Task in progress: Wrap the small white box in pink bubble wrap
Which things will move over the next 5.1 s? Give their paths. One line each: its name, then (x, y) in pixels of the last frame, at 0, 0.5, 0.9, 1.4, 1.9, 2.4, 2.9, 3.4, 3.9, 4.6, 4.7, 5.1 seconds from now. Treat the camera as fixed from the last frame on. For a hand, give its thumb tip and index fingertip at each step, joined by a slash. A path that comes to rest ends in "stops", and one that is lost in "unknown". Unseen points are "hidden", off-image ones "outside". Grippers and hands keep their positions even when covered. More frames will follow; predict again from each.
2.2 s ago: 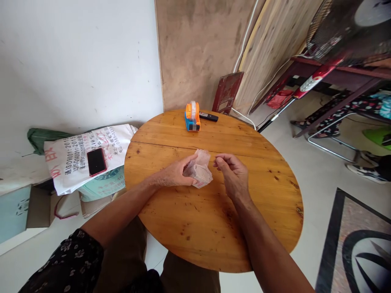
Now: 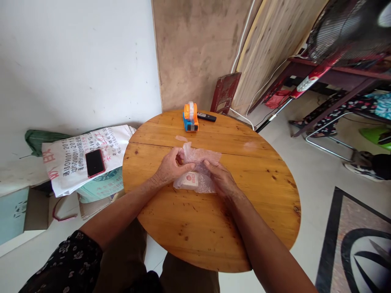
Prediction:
small white box with red logo: (191, 179) (191, 179) (191, 179) (191, 179) (191, 179) (191, 179) (212, 169) (244, 170) stops
pink bubble wrap sheet: (197, 170) (194, 167) (194, 166) (193, 168) (195, 172) (191, 182) (194, 179) (197, 177) (193, 173) stops
left hand: (194, 165)/(186, 159) (178, 151)/(173, 152) (176, 150)/(172, 148) (173, 151)/(171, 145) (179, 151)/(179, 154) (177, 162)/(183, 160) (186, 176)/(193, 163) (188, 183)/(194, 164) (187, 183)/(193, 160) (184, 180)/(191, 158) (182, 177)/(194, 163) (182, 179)/(194, 164)
right hand: (204, 159)/(197, 160) (215, 154)/(216, 159) (219, 155)/(221, 159) (222, 157)/(222, 155) (205, 195)/(200, 195) (201, 183)/(199, 180) (214, 176)/(209, 161) (225, 166)/(223, 152) (201, 183)/(199, 162) (209, 182)/(206, 164) (210, 178)/(206, 162) (236, 174)/(237, 158)

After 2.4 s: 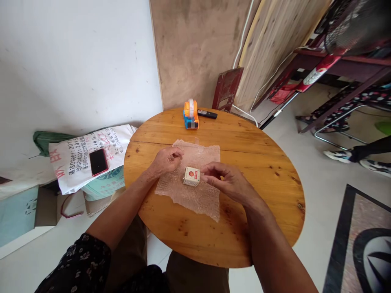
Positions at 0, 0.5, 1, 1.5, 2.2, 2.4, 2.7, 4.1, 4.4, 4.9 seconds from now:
small white box with red logo: (192, 176) (212, 166) (245, 167) (245, 167) (245, 167) (245, 167) (244, 167) (196, 166) stops
pink bubble wrap sheet: (191, 179) (194, 176) (197, 174) (194, 171) (193, 170) (195, 168) (195, 169) (194, 173) stops
left hand: (177, 160)/(183, 157) (186, 173)/(193, 160) (188, 181)/(195, 161) (187, 180)/(193, 158) (184, 177)/(191, 155) (182, 175)/(194, 160) (182, 176)/(194, 161) (181, 173)/(192, 152) stops
right hand: (200, 179)/(198, 176) (214, 173)/(209, 158) (225, 162)/(223, 148) (201, 180)/(200, 160) (210, 179)/(206, 161) (211, 175)/(206, 159) (237, 170)/(238, 155) (201, 174)/(197, 159) stops

